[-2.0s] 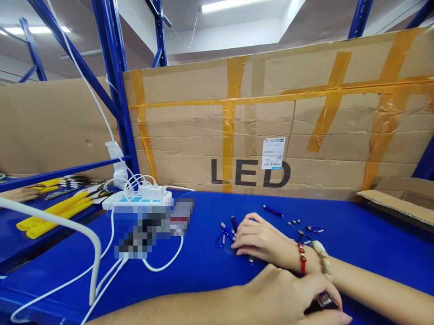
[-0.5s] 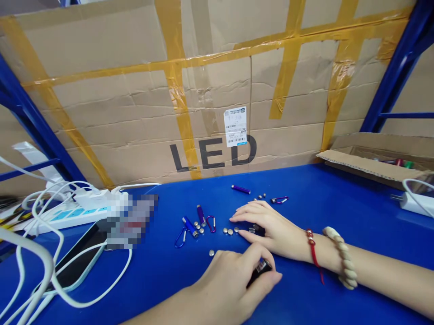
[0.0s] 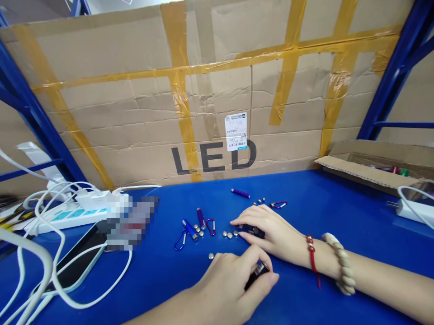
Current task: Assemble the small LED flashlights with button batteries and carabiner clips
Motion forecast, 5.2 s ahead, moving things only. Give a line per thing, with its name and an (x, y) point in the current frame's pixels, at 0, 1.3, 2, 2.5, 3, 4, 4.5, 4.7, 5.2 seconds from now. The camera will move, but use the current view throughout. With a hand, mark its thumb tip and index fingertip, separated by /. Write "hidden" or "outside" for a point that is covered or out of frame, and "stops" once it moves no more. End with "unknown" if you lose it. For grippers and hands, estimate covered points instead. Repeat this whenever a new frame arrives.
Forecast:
black flashlight body: (256, 273) (255, 274) (256, 273) (245, 259) (246, 263) (208, 228) (243, 256) (254, 265) (277, 283)
left hand: (271, 275)/(272, 280) (269, 276)/(269, 278) (270, 275)/(270, 277) (256, 251)/(260, 260) (261, 257)/(262, 267) (242, 215)/(216, 224) unknown
right hand: (242, 234)/(231, 225) (240, 230)/(236, 232) (241, 232)/(237, 233) (238, 232)/(236, 233) (239, 235)/(236, 235) (238, 235)/(235, 235) (237, 233)/(234, 233) (237, 233)/(234, 234) (240, 224)/(241, 223)

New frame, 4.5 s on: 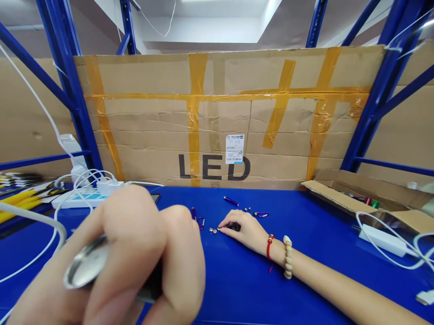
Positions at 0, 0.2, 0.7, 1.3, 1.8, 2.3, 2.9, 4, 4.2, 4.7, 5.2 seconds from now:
black flashlight body: (216, 224) (222, 232) (237, 251) (225, 233) (219, 223) (220, 229) (221, 232) (216, 228) (217, 229) (220, 234) (219, 233)
small silver flashlight cap: hidden hidden hidden (228, 222) (233, 221) (231, 225) (230, 230) (229, 224) (229, 227) (230, 233) (229, 232)
right hand: (221, 228)/(219, 229) (222, 228)/(219, 229) (225, 221)/(225, 220) (228, 218)/(227, 222) (234, 217)/(233, 220) (231, 224)/(232, 227) (228, 236)/(235, 238) (228, 225)/(229, 224) (228, 226)/(230, 226) (227, 232)/(231, 235) (226, 232)/(233, 238)

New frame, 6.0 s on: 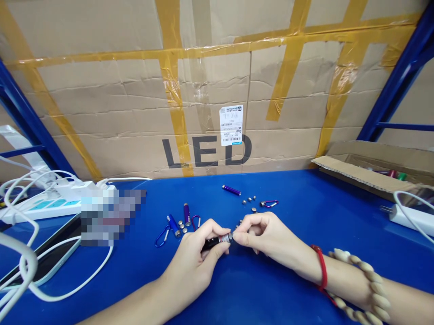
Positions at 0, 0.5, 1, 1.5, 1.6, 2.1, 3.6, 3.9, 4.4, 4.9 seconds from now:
black flashlight body: (216, 241) (220, 252) (221, 251) (220, 244) (220, 244) (218, 244) (222, 246) stops
small silver flashlight cap: (232, 237) (236, 251) (236, 251) (234, 244) (233, 244) (234, 241) (235, 244) stops
left hand: (228, 240)/(229, 243) (231, 253)/(229, 257) (229, 250)/(239, 259) (231, 245)/(245, 246) (231, 244)/(245, 245) (230, 243)/(240, 244) (226, 244)/(232, 258) (227, 246)/(232, 259) (229, 243)/(233, 257) (227, 245)/(230, 256)
right hand: (228, 237)/(235, 242) (234, 260)/(240, 252) (229, 260)/(247, 255) (226, 249)/(242, 249) (226, 249)/(242, 249) (227, 246)/(241, 246) (238, 237)/(235, 244) (236, 239)/(236, 244) (235, 243)/(238, 246) (228, 249)/(237, 247)

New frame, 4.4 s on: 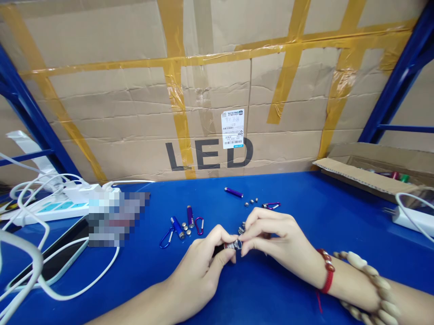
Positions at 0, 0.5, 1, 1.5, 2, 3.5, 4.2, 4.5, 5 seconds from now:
small silver flashlight cap: (239, 245) (237, 247) (237, 252) (237, 246) (241, 252) (235, 241) (234, 237) (235, 241) (239, 251)
left hand: (233, 244)/(238, 257) (231, 246)/(234, 256) (232, 253)/(238, 256) (233, 249)/(237, 251) (234, 254)/(240, 256) (232, 246)/(246, 239) (229, 238)/(239, 245) (231, 240)/(239, 251) (234, 249)/(242, 259)
right hand: (239, 244)/(242, 246) (233, 249)/(241, 249) (233, 255)/(247, 257) (231, 249)/(246, 251) (236, 262)/(248, 257) (230, 246)/(248, 251) (243, 237)/(237, 232) (244, 237)/(238, 238) (243, 243)/(245, 253)

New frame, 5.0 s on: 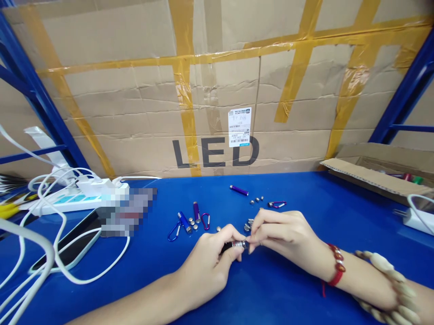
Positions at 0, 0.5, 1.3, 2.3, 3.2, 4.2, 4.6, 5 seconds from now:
black flashlight body: (232, 246) (233, 249) (232, 246) (229, 243) (234, 246) (230, 236) (232, 238) (235, 237)
small silver flashlight cap: (247, 245) (248, 247) (247, 244) (244, 238) (248, 244) (242, 231) (243, 236) (239, 237)
left hand: (241, 243)/(249, 253) (241, 247)/(246, 257) (241, 245)/(244, 255) (243, 243)/(242, 248) (242, 245)/(260, 243) (238, 232)/(244, 242) (240, 235)/(252, 241) (237, 240)/(248, 237)
right hand: (250, 237)/(252, 247) (251, 241)/(250, 248) (240, 246)/(248, 245) (239, 239)/(249, 240) (242, 252)/(252, 251) (244, 235)/(242, 230) (248, 237)/(245, 236) (248, 233)/(246, 234)

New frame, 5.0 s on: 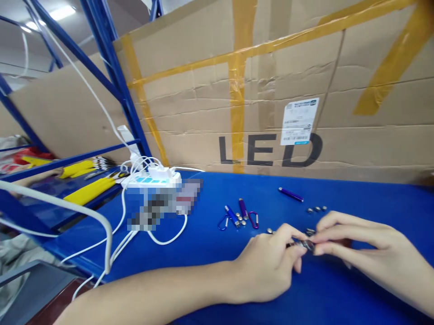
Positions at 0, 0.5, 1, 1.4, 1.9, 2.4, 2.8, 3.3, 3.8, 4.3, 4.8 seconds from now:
black flashlight body: (296, 243) (298, 248) (297, 251) (296, 280) (288, 250) (270, 222) (272, 223) (271, 223) (270, 222) (272, 224) (274, 224)
small silver flashlight cap: (310, 246) (302, 248) (309, 253) (301, 286) (317, 294) (317, 294) (313, 271) (310, 267) (309, 263) (305, 260) (302, 253)
left hand: (299, 247)/(312, 248) (300, 257)/(306, 248) (298, 258)/(306, 251) (303, 261)/(309, 272) (299, 230)/(294, 246) (286, 218)/(288, 218) (285, 220)/(291, 214) (285, 218)/(290, 215) (282, 217)/(290, 216) (285, 221)/(292, 218) (288, 221)/(294, 217)
right hand: (317, 244)/(311, 244) (308, 241)/(312, 255) (309, 252)/(320, 261) (296, 281)/(308, 292) (290, 257)/(292, 258) outside/(295, 282) (302, 289)/(293, 267) (298, 276)/(292, 264) (300, 272)/(290, 259) (299, 265)/(292, 255) (299, 255)/(288, 248)

